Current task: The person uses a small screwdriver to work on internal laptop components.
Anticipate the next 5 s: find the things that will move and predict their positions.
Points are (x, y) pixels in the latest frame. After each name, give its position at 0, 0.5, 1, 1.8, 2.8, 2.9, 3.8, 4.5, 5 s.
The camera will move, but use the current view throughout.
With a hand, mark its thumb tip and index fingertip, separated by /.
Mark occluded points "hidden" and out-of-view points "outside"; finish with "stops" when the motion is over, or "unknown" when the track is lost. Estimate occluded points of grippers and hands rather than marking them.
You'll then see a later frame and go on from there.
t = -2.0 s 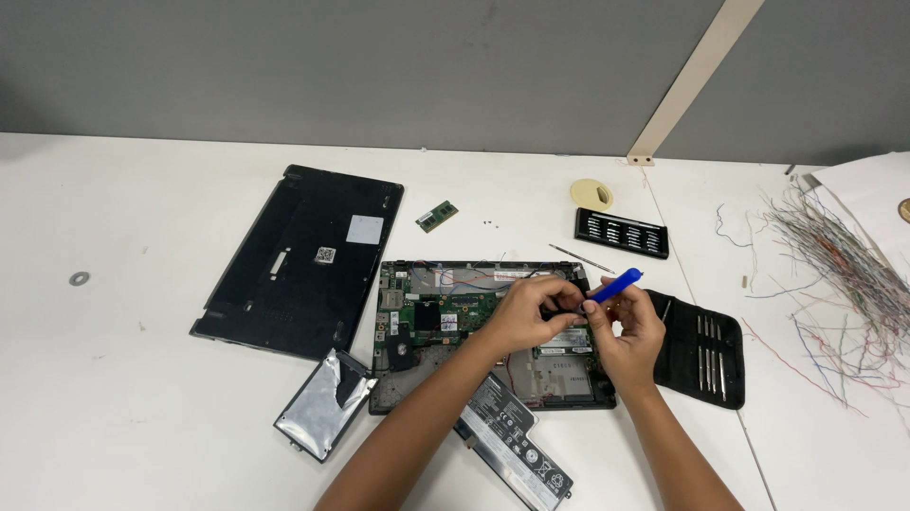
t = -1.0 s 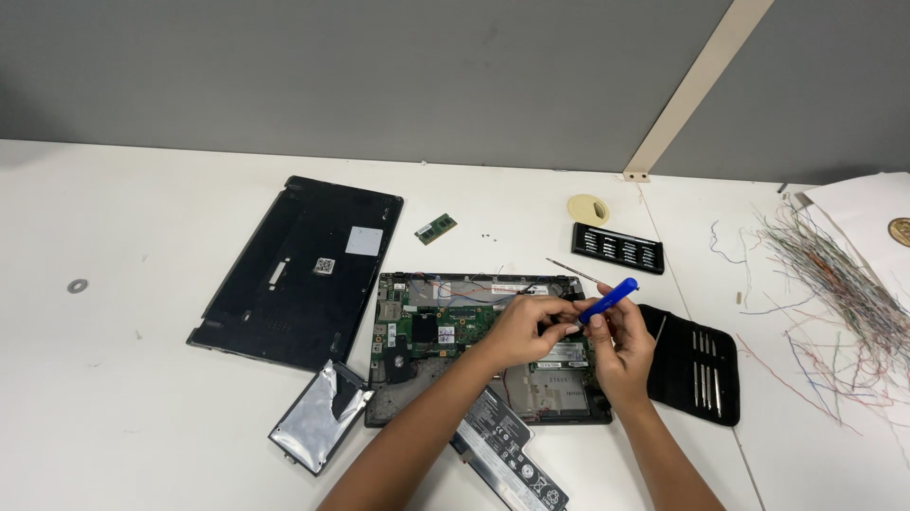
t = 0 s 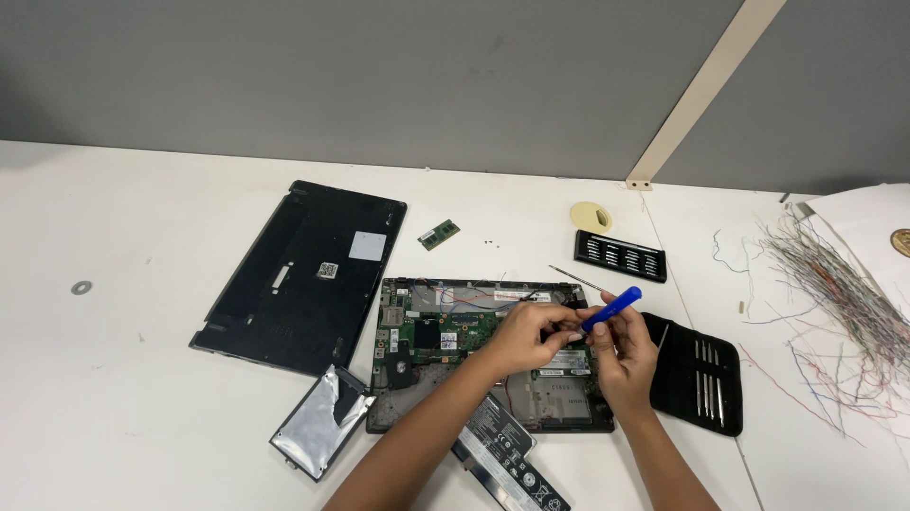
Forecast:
right hand: (595, 323)/(603, 296) (594, 323)/(603, 296) (595, 323)/(604, 297) (599, 324)/(608, 298) (596, 322)/(604, 296) (596, 323)/(604, 296) (593, 324)/(601, 296) (592, 326)/(600, 298) (570, 334)/(590, 309)

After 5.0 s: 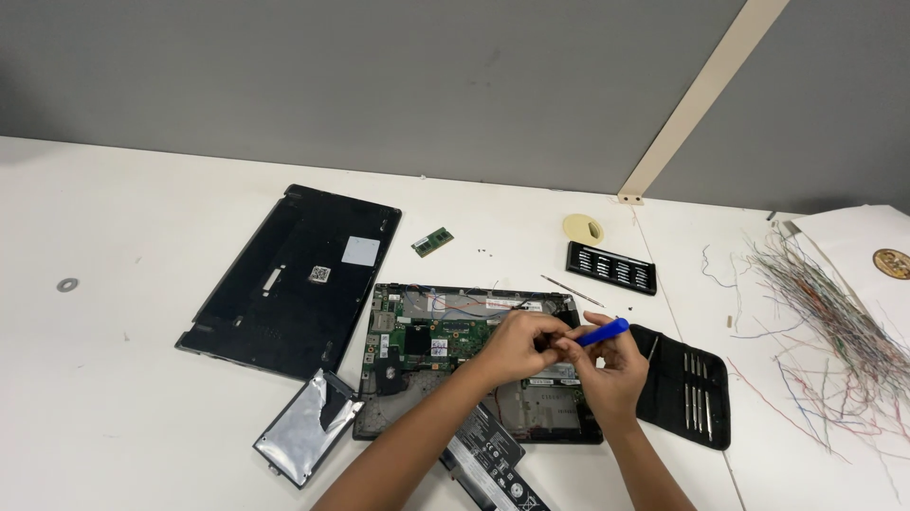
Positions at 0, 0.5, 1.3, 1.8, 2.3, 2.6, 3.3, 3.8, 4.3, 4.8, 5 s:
blue-handled screwdriver: (599, 335) (597, 324) (595, 325) (598, 327) (602, 325) (605, 328) (600, 318) (606, 316) (599, 314) stops
left hand: (562, 356)/(570, 340) (559, 348)/(571, 332) (562, 349)/(571, 334) (564, 352)/(577, 334) (564, 347)/(576, 331) (567, 350)/(577, 333) (557, 343)/(574, 326) stops
right hand: (563, 341)/(583, 317) (569, 335)/(587, 313) (569, 336)/(586, 313) (574, 336)/(598, 308) (574, 336)/(595, 311) (575, 334)/(596, 310) (583, 328)/(594, 309) (580, 325)/(599, 305) (582, 326)/(599, 301) (572, 328)/(592, 305) (575, 329)/(597, 308)

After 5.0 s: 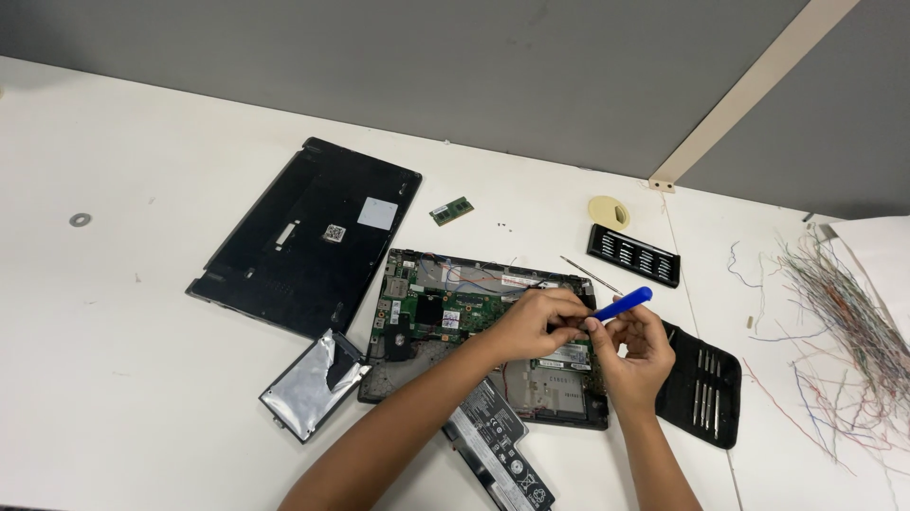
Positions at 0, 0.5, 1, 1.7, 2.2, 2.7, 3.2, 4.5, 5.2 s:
left hand: (580, 335)/(591, 316) (582, 335)/(593, 312) (578, 330)/(590, 310) (578, 339)/(589, 319) (580, 348)/(592, 312) (577, 366)/(582, 336) (561, 334)/(575, 320) (567, 335)/(580, 320) (583, 356)/(590, 289)

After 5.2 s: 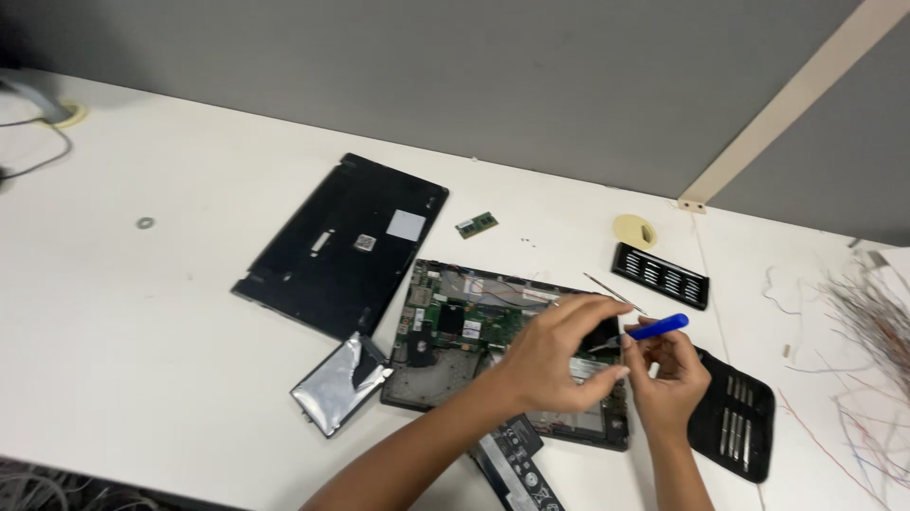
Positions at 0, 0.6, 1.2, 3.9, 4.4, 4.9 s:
blue-handled screwdriver: (650, 331) (646, 334) (663, 337) (668, 336) (660, 332) (660, 332)
left hand: (614, 376)/(624, 309) (611, 393)/(615, 359) (609, 359)/(616, 334) unknown

